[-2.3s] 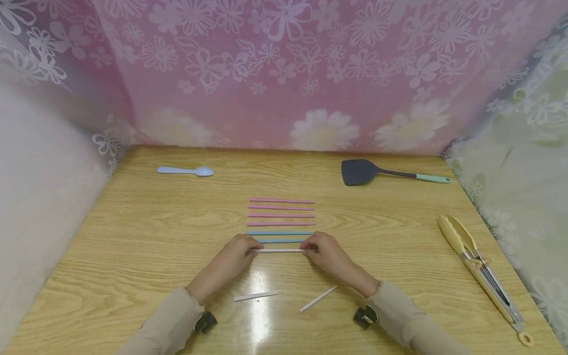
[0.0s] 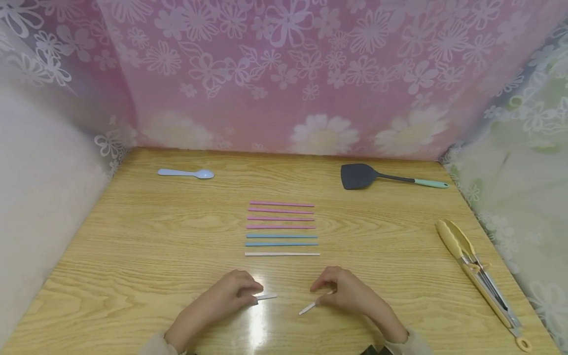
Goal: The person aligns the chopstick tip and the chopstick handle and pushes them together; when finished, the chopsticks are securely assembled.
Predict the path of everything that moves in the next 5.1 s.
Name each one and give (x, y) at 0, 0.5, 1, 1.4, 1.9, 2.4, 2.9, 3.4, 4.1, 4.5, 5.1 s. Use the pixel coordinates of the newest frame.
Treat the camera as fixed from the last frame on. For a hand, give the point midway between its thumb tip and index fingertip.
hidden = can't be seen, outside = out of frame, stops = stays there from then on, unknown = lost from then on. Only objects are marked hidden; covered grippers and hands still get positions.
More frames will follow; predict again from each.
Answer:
white chopstick tip half: (259, 298) (259, 298) (259, 288) (266, 282) (267, 280) (268, 275) (270, 273) (269, 276) (271, 273) (268, 266) (265, 263)
white chopstick handle half: (315, 304) (316, 301) (311, 283) (306, 281) (304, 279) (305, 275) (305, 273) (305, 276) (305, 274) (302, 267) (300, 263)
left hand: (267, 294) (266, 298) (268, 288) (274, 283) (275, 280) (279, 275) (278, 274) (280, 277) (282, 273) (273, 266) (264, 263)
right hand: (319, 296) (321, 302) (318, 286) (311, 283) (311, 282) (310, 277) (310, 277) (311, 280) (314, 276) (313, 268) (308, 264)

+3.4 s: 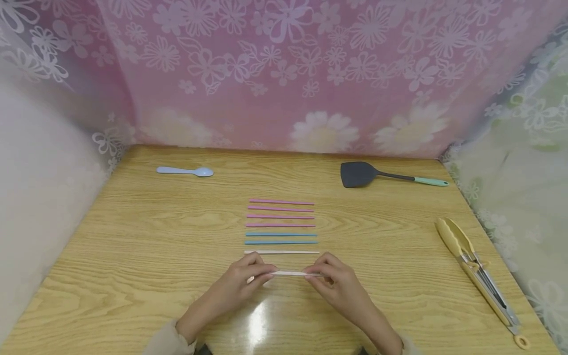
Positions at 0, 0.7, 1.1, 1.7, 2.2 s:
white chopstick tip half: (269, 274) (271, 271) (267, 264) stops
white chopstick handle half: (304, 274) (304, 272) (302, 265) stops
left hand: (280, 275) (282, 271) (273, 264) (264, 261) (264, 262)
right hand: (311, 278) (314, 274) (313, 266) (308, 262) (308, 264)

